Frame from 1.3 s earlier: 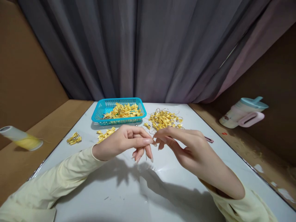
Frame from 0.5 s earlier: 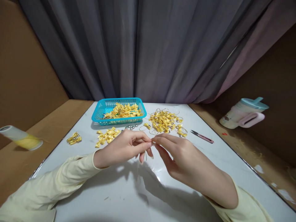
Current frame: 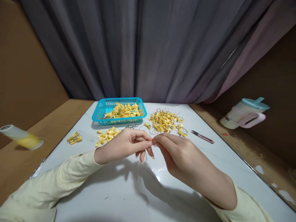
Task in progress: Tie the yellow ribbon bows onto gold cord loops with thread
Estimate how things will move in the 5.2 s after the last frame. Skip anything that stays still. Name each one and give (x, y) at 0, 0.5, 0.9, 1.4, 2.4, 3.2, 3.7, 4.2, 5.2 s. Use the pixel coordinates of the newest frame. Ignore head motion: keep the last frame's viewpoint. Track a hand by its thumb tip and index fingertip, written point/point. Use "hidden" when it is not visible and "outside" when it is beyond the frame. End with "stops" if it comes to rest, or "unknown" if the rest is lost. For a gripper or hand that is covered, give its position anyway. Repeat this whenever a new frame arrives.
thin gold cord: (148, 149) (148, 147) (148, 145) (151, 153) (148, 159) (147, 161) (147, 161) (147, 160) (149, 163)
left hand: (155, 143)/(155, 152) (154, 141)/(154, 149) (153, 136)/(153, 143) (150, 149)/(150, 153) (145, 151)/(145, 157) (147, 154)/(145, 159) (147, 155)/(145, 160) (147, 155)/(145, 159) (154, 157)/(148, 163)
right hand: (163, 145)/(157, 154) (161, 142)/(153, 144) (165, 129)/(159, 111) (152, 152)/(153, 157) (149, 156)/(151, 167) (150, 160)/(149, 169) (150, 159)/(150, 169) (147, 163)/(148, 168) (149, 165)/(151, 171)

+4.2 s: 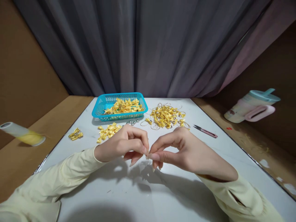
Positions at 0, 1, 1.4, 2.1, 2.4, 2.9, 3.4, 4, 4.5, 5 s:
thin gold cord: (148, 156) (150, 159) (149, 159) (151, 149) (150, 146) (149, 141) (149, 146) (149, 146) (150, 145) (154, 146)
left hand: (147, 151)/(145, 155) (155, 153)/(149, 159) (154, 152)/(147, 162) (155, 138)/(151, 148) (154, 133)/(147, 147) (154, 129)/(145, 145) (155, 137)/(146, 142) (159, 138)/(147, 143) (159, 142)/(152, 145) (156, 148)/(156, 155)
right hand: (147, 159)/(149, 164) (150, 161)/(152, 167) (150, 163)/(152, 169) (151, 158)/(154, 162) (151, 152)/(155, 158) (152, 143)/(154, 152) (153, 145)/(155, 151) (155, 143)/(155, 155) (158, 145)/(158, 155) (162, 148)/(160, 158)

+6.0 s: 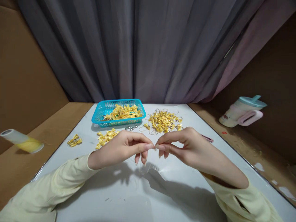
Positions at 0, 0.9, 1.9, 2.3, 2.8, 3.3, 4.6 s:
thin gold cord: (152, 149) (151, 153) (151, 157) (148, 156) (146, 154) stops
left hand: (153, 146)/(154, 154) (151, 150)/(153, 156) (151, 153)/(152, 159) (150, 149)/(150, 155) (148, 147)/(148, 152) (147, 148)/(146, 153) (146, 145)/(147, 150)
right hand: (158, 145)/(158, 156) (154, 152)/(154, 154) (150, 150)/(155, 156) (150, 147)/(154, 153) (150, 144)/(154, 152) (150, 144)/(152, 152) (148, 143)/(150, 149)

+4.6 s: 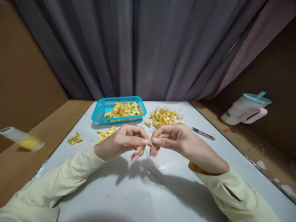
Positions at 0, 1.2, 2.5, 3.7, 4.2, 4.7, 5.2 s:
right hand: (150, 140)/(152, 146) (150, 136)/(151, 146) (160, 138)/(149, 142) (162, 146)/(150, 141) stops

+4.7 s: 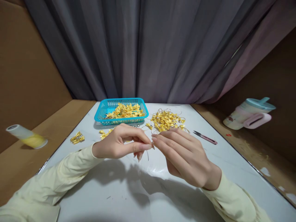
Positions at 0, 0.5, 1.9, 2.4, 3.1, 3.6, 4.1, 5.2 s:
left hand: (149, 147)/(152, 151) (149, 147)/(151, 152) (149, 147)/(150, 151) (148, 144)/(152, 147) (149, 140)/(151, 144) stops

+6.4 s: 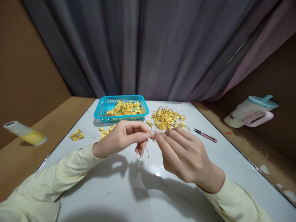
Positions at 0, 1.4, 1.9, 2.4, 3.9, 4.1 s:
left hand: (152, 135)/(152, 140) (152, 137)/(150, 147) (152, 134)/(150, 145) stops
right hand: (162, 144)/(155, 137) (159, 152)/(153, 147) (155, 149)/(151, 141) (157, 150)/(153, 144) (152, 146)/(151, 140) (154, 145)/(152, 141)

